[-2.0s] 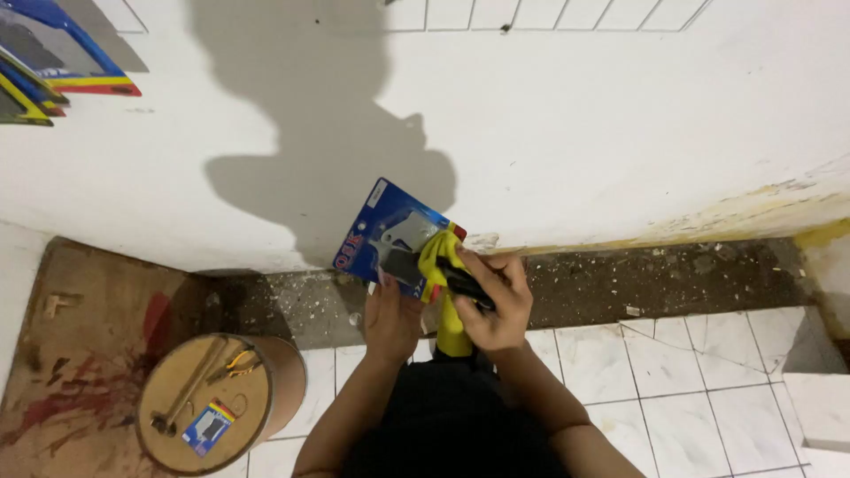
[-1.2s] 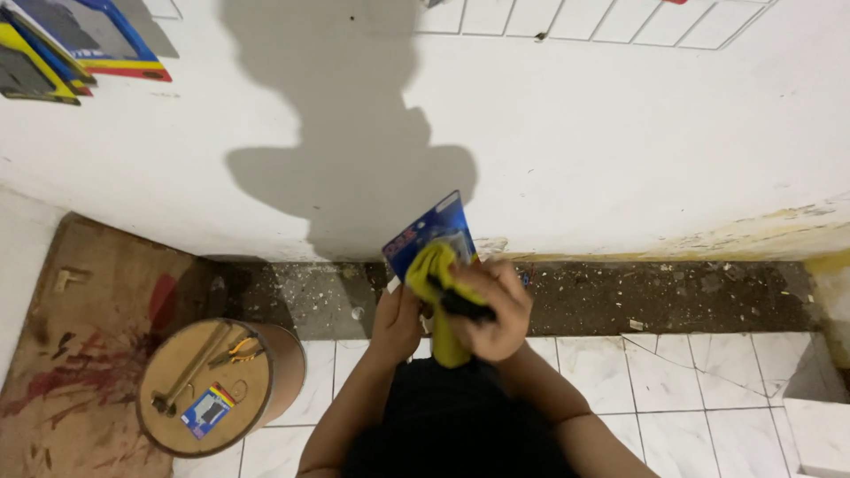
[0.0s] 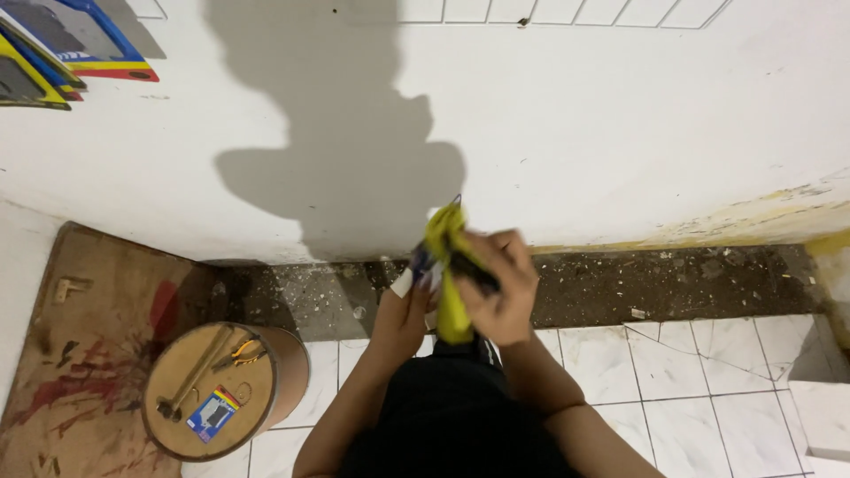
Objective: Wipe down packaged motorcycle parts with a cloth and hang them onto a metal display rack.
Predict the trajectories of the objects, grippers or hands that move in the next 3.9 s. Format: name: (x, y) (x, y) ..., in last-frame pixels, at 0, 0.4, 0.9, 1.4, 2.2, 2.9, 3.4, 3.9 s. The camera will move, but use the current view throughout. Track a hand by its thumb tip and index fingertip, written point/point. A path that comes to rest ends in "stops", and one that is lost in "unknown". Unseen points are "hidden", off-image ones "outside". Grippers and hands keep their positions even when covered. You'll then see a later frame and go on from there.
blue brake pad package: (428, 258) (429, 263) (428, 259) (431, 243) (442, 261) (398, 245) (404, 248) (395, 246)
yellow and black cloth: (454, 266) (459, 254) (456, 268) (441, 283) (472, 247) (454, 286) (444, 300) (448, 271)
left hand: (424, 280)/(440, 261) (425, 283)/(443, 265) (424, 285)/(442, 269) (418, 289)/(428, 268) (433, 293)/(447, 266) (380, 275)/(397, 256) (375, 261)/(402, 253) (381, 257)/(398, 246)
right hand: (453, 267)/(455, 237) (460, 247)/(464, 219) (455, 263)/(456, 233) (434, 293)/(435, 262) (476, 241)/(481, 210) (458, 288)/(449, 261) (453, 305)/(441, 282) (447, 268)/(447, 241)

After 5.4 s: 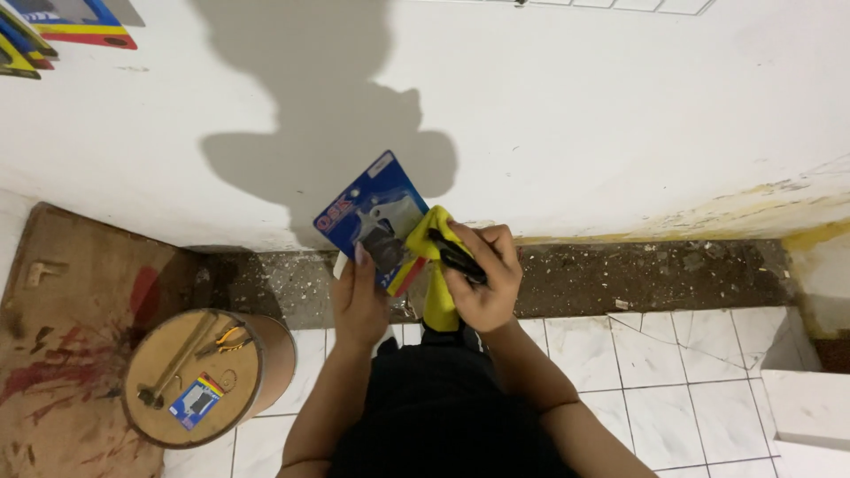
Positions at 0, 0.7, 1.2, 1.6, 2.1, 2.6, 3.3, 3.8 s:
blue brake pad package: (377, 224) (372, 216) (372, 214) (379, 214) (380, 217) (420, 234) (388, 297) (376, 268)
yellow and black cloth: (444, 259) (433, 273) (426, 287) (439, 272) (435, 279) (422, 296) (408, 303) (386, 316)
left hand: (362, 251)/(376, 232) (359, 242)/(367, 221) (351, 247)/(365, 228) (360, 249)/(375, 230) (359, 250)/(374, 228) (380, 260)/(405, 243) (372, 243)/(400, 210) (340, 224)/(374, 206)
right hand: (445, 254)/(449, 227) (438, 284)/(438, 257) (427, 291)/(427, 273) (438, 277)/(442, 256) (437, 292)/(441, 263) (426, 309)/(429, 282) (409, 301)/(411, 280) (385, 346)/(383, 299)

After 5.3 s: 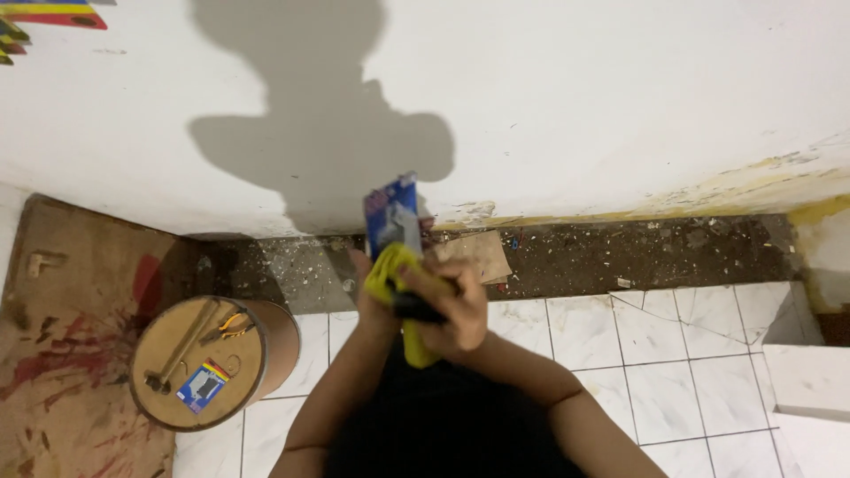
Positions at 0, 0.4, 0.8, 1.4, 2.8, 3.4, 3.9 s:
blue brake pad package: (394, 232) (412, 236) (419, 247) (412, 223) (430, 248) (418, 240) (419, 259)
yellow and black cloth: (402, 293) (416, 261) (423, 248) (411, 269) (431, 254) (422, 259) (445, 238)
left hand: (372, 243)/(414, 213) (362, 237)/(408, 213) (397, 254)/(420, 235) (401, 238)/(427, 215) (375, 242)/(423, 232) (364, 267)/(395, 257) (424, 300)/(422, 286)
right hand: (406, 296)/(402, 275) (425, 256)/(418, 238) (436, 247)/(422, 222) (418, 272)/(406, 249) (441, 258)/(434, 228) (432, 258)/(426, 234) (446, 231)/(454, 208)

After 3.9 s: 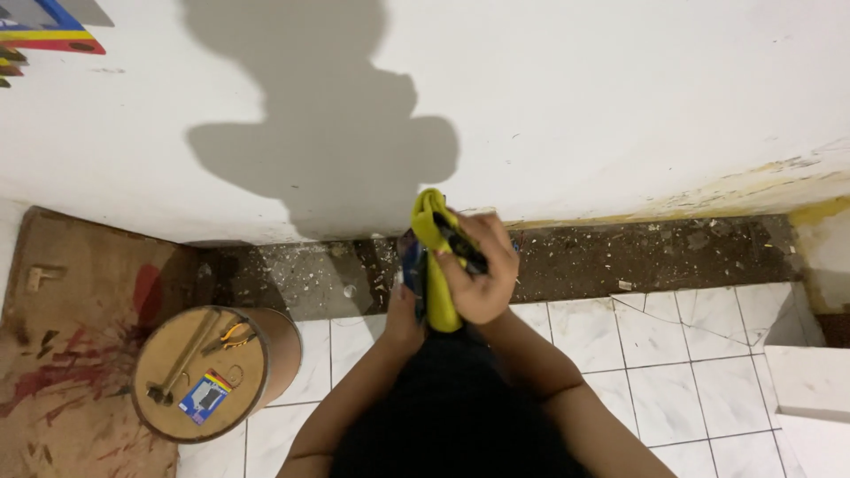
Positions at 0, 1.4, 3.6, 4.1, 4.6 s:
blue brake pad package: (414, 266) (421, 217) (445, 208) stops
yellow and black cloth: (440, 248) (440, 273) (486, 255) (477, 260) (479, 269)
left hand: (420, 307)/(418, 294) (375, 242)/(411, 239) (407, 247)/(421, 225) (412, 243)/(437, 215) (412, 232)/(441, 216)
right hand: (440, 241)/(448, 218) (451, 274)/(445, 252) (491, 255)/(511, 233) (482, 267)/(495, 242) (486, 270)/(495, 246)

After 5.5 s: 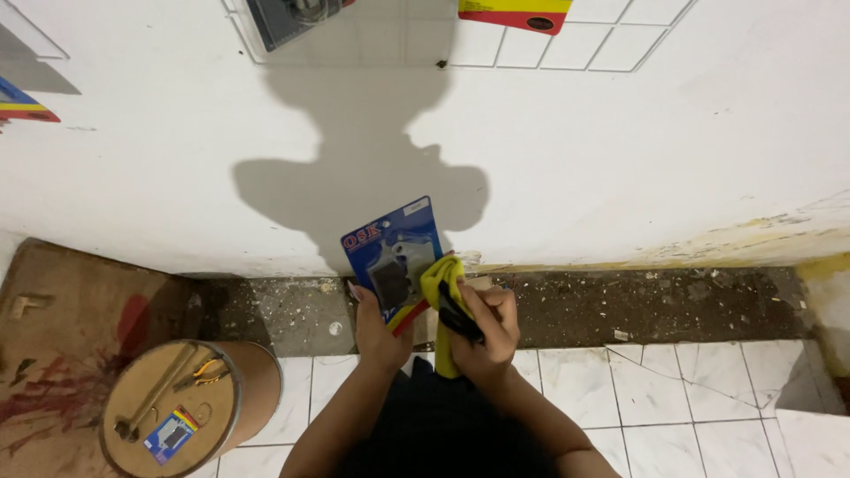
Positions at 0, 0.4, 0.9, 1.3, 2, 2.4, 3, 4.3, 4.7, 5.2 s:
blue brake pad package: (396, 263) (422, 271) (403, 267) (418, 278) (419, 265) (419, 260) (413, 273) (407, 266) (415, 277) (417, 270)
yellow and black cloth: (449, 305) (419, 316) (404, 334) (446, 289) (411, 314) (406, 309) (459, 266) stops
left hand: (405, 306)/(376, 281) (381, 298)/(425, 265) (362, 279)/(394, 276) (433, 330)/(414, 293) (415, 327)/(394, 302) (407, 304)/(386, 292) (389, 303)/(390, 284) (412, 325)/(372, 294) (412, 327)/(377, 294) (391, 310)/(382, 290)
right hand: (451, 305)/(461, 283) (427, 331)/(434, 297) (421, 340)/(420, 311) (451, 288)/(458, 276) (426, 324)/(428, 295) (426, 309)/(417, 289) (464, 269)/(467, 247) (463, 274)/(460, 253) (465, 274)/(463, 252) (464, 266)/(467, 246)

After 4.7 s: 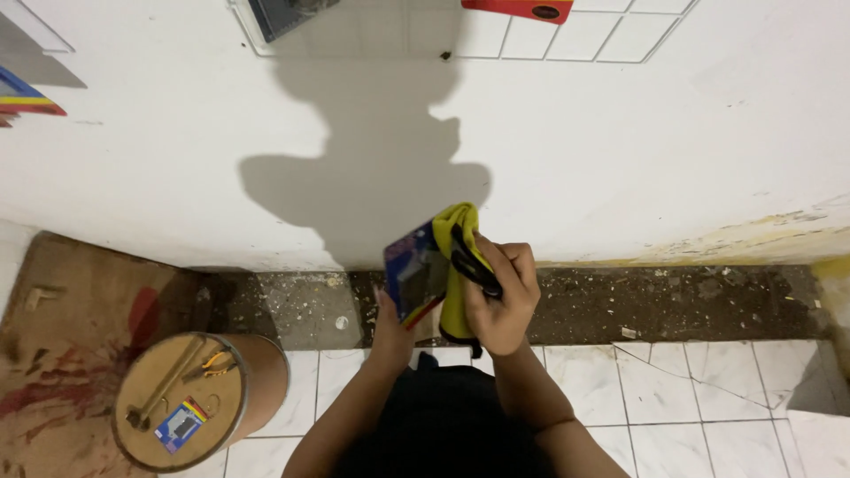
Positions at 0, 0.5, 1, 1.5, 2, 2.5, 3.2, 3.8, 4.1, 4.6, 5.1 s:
blue brake pad package: (418, 271) (421, 264) (399, 243) (381, 241) (381, 254) (378, 247) (416, 271) (411, 259) (436, 264) (435, 270) (417, 278)
yellow and black cloth: (462, 266) (462, 264) (430, 294) (416, 318) (441, 295) (424, 313) (445, 284) (416, 328) (431, 284) (433, 285) (443, 282)
left hand: (416, 321)/(380, 287) (394, 303)/(385, 284) (396, 292)/(386, 259) (347, 282)/(388, 247) (412, 297)/(353, 273) (394, 304)/(361, 271) (401, 305)/(401, 294) (388, 276)/(409, 273) (406, 288)/(428, 284) (401, 286)/(436, 281) (387, 288)/(397, 279)
right hand: (467, 268)/(465, 246) (466, 260)/(469, 241) (439, 297)/(436, 276) (431, 320)/(422, 296) (442, 301)/(441, 275) (428, 316)/(427, 291) (450, 290)/(450, 266) (424, 326)/(424, 302) (434, 286)/(446, 260) (438, 288)/(444, 265) (450, 277)/(455, 255)

